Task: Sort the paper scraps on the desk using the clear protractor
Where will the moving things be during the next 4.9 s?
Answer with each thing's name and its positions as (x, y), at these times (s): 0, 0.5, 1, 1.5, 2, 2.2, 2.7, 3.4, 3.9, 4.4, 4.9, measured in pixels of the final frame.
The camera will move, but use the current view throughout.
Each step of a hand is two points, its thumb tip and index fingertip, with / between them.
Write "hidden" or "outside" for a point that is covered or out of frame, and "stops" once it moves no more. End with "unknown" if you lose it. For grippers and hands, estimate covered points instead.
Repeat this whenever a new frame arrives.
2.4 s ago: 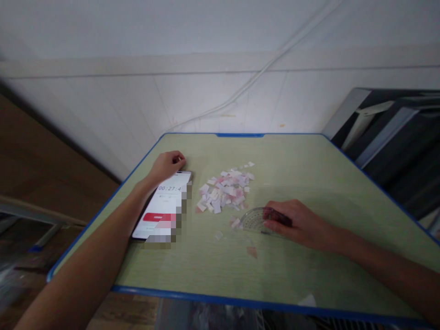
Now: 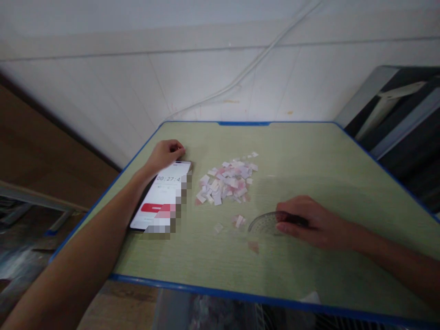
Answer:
clear plastic protractor: (275, 225) (274, 214) (272, 217) (274, 227) (272, 215) (271, 212) (269, 214) (279, 216) (276, 217) (277, 222) (275, 217)
right hand: (275, 225)/(289, 233) (276, 221)/(292, 229) (272, 219)/(289, 228) (273, 223)/(290, 231) (273, 215)/(290, 224) (273, 212)/(289, 222) (272, 214)/(286, 223) (280, 213)/(296, 225) (279, 217)/(295, 228) (279, 223)/(295, 233) (278, 217)/(293, 228)

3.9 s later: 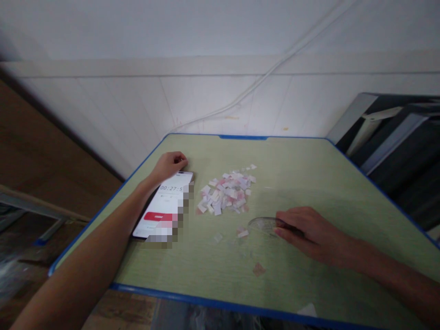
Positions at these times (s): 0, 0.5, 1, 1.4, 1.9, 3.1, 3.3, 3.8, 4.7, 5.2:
clear plastic protractor: (274, 228) (275, 233) (273, 228) (273, 234) (273, 229) (273, 225) (273, 231) (271, 222) (282, 218) (277, 207)
small pink and white paper scrap: (242, 234) (243, 236) (241, 235) (241, 235) (242, 231) (241, 226) (240, 226) (241, 222) (243, 218) (243, 218)
right hand: (277, 228)/(292, 240) (277, 234)/(293, 244) (275, 228)/(290, 240) (274, 234)/(290, 246) (274, 228)/(291, 240) (274, 226)/(289, 239) (274, 231)/(290, 243) (273, 223)/(286, 236) (283, 217)/(300, 230) (279, 208)/(274, 211)

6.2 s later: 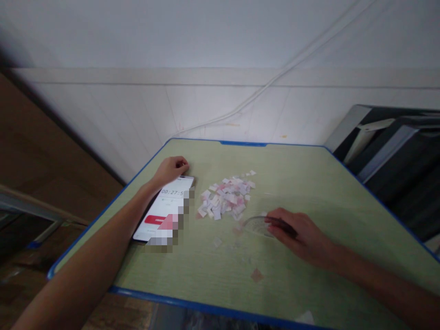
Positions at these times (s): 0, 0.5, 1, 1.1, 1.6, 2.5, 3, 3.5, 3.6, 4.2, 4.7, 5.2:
clear plastic protractor: (267, 227) (266, 225) (274, 253) (277, 267) (263, 231) (220, 273) (222, 277) (223, 292) (238, 259) (287, 214) (287, 225) (300, 279)
pink paper scrap: (256, 276) (256, 276) (256, 276) (256, 276) (256, 276) (211, 308) hidden hidden hidden hidden hidden hidden
white paper strip: (266, 221) (266, 221) (266, 221) (266, 221) (266, 221) (266, 221) (266, 221) (266, 221) (266, 221) (266, 221) (266, 221) (313, 301)
small pink and white paper scrap: (238, 229) (219, 253) (219, 253) (219, 253) (219, 253) (200, 317) hidden hidden hidden hidden hidden hidden
right hand: (270, 223)/(265, 225) (268, 226)/(263, 227) (273, 251)/(282, 256) (274, 264)/(283, 267) (267, 232)/(277, 242) (226, 274)/(231, 278) (225, 284)/(235, 285) (227, 293)/(230, 296) (240, 257)/(245, 263) (287, 213)/(291, 222) (284, 222)/(290, 231) (309, 281)/(329, 282)

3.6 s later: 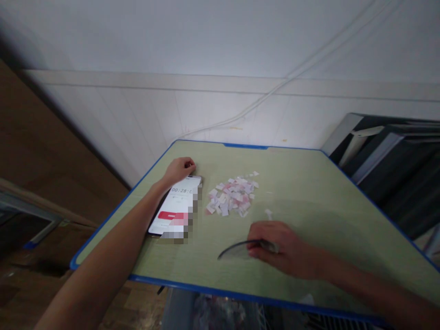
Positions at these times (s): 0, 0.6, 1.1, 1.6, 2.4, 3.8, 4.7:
clear plastic protractor: (245, 250) (288, 210) (288, 221) (300, 268) (299, 260) (277, 222) (288, 212)
white paper strip: (269, 214) (269, 214) (269, 214) (313, 283) hidden hidden hidden
small white paper scrap: hidden hidden hidden hidden hidden (257, 210) (266, 211)
right hand: (247, 248)/(251, 254) (288, 210)/(291, 218) (286, 218)/(291, 226) (308, 269)/(326, 270) (301, 255)/(313, 259) (273, 216)/(261, 210) (284, 208)/(278, 209)

